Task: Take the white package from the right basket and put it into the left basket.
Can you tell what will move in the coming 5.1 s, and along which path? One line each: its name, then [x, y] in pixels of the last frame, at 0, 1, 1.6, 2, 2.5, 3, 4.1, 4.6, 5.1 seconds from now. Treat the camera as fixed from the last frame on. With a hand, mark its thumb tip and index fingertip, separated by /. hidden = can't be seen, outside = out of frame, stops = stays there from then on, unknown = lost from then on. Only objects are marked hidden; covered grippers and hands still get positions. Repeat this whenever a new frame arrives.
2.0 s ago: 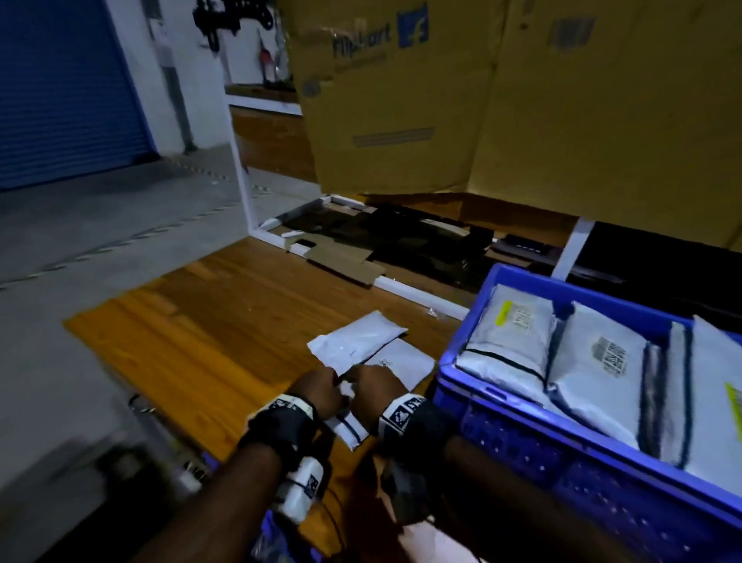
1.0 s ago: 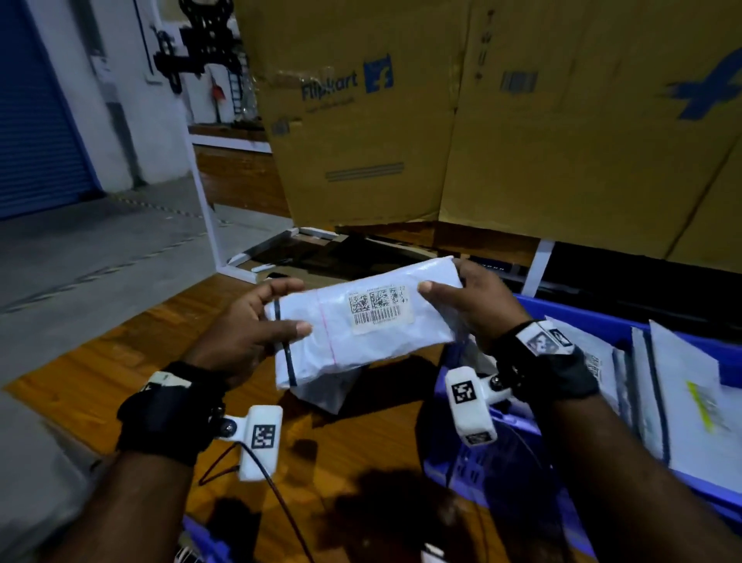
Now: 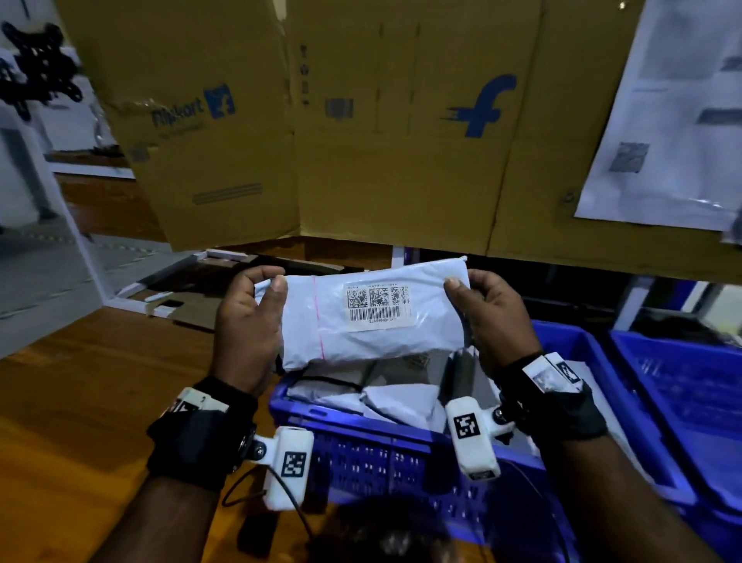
long white package with black stripe: [371, 312] [501, 308] [541, 298] [542, 337] [569, 353] [561, 401] [560, 413] [565, 389] [565, 389]
left hand: [282, 276]/[284, 270] [412, 296]/[415, 295] [475, 289]/[436, 276] [486, 288]/[493, 274] [569, 287]/[556, 271] [554, 382]/[542, 356] [544, 391]/[532, 379] [540, 349]/[533, 334] [285, 324]/[286, 324]
right hand: [449, 281]/[448, 277] [566, 306]/[555, 290] [607, 303]/[596, 295] outside [609, 335]/[608, 317] [591, 377]/[593, 350] [587, 437]/[563, 390] [559, 336]/[556, 311] [337, 302]/[339, 312]

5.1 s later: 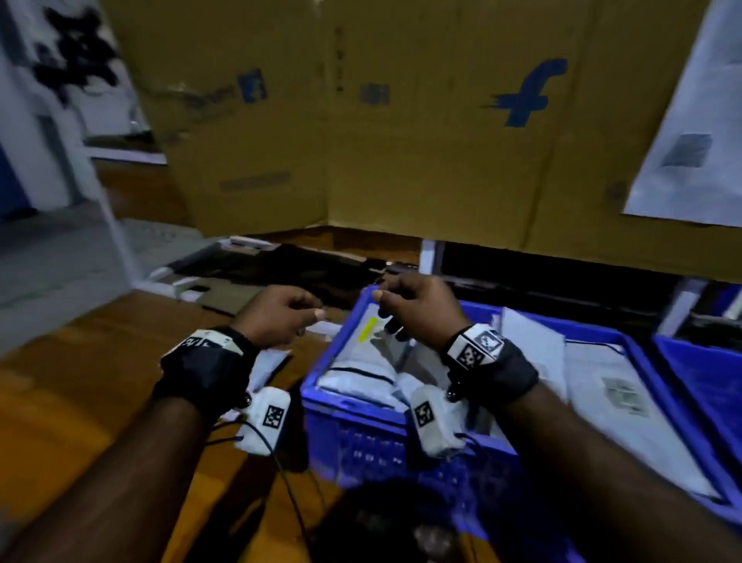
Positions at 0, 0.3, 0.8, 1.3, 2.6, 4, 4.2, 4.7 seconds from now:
small white package with barcode label: [264, 369] [264, 369] [250, 369] [255, 348] [241, 320] [491, 292] [570, 305] [611, 377]
left hand: [321, 313]/[322, 313] [238, 351]/[225, 363] [253, 409]/[243, 379] [206, 367]/[228, 350] [198, 277]/[211, 275] [463, 308]/[447, 307] [571, 334]/[537, 332] [627, 366]/[602, 335]
right hand: [376, 293]/[378, 304] [270, 316]/[272, 319] [245, 350]/[256, 339] [234, 346]/[276, 331] [232, 365]/[250, 307] [564, 291]/[567, 274] [608, 306]/[608, 276] [668, 378]/[663, 352]

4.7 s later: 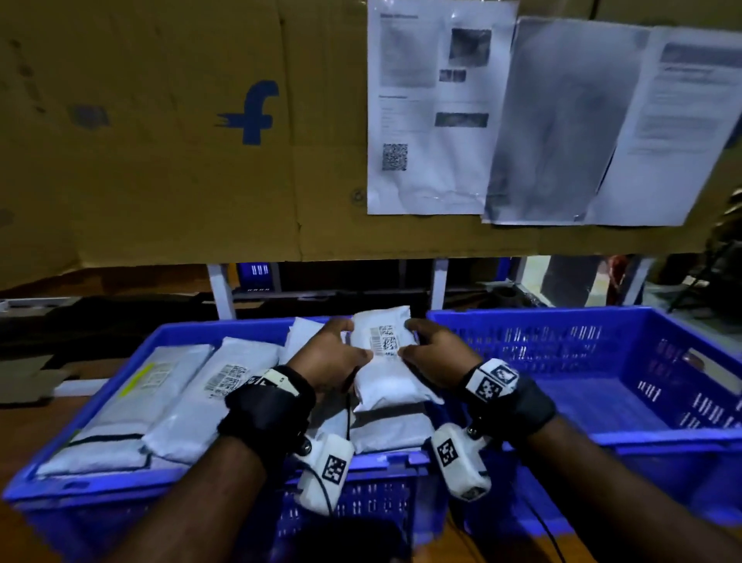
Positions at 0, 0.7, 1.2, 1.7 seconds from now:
small white package with barcode label: [387, 359] [381, 381] stops
left hand: [370, 350]/[356, 326] [381, 374]/[368, 352] [381, 373]/[368, 357] [386, 369]/[371, 369]
right hand: [401, 350]/[403, 328] [375, 380]/[396, 368] [375, 394]/[391, 370] [380, 395]/[387, 369]

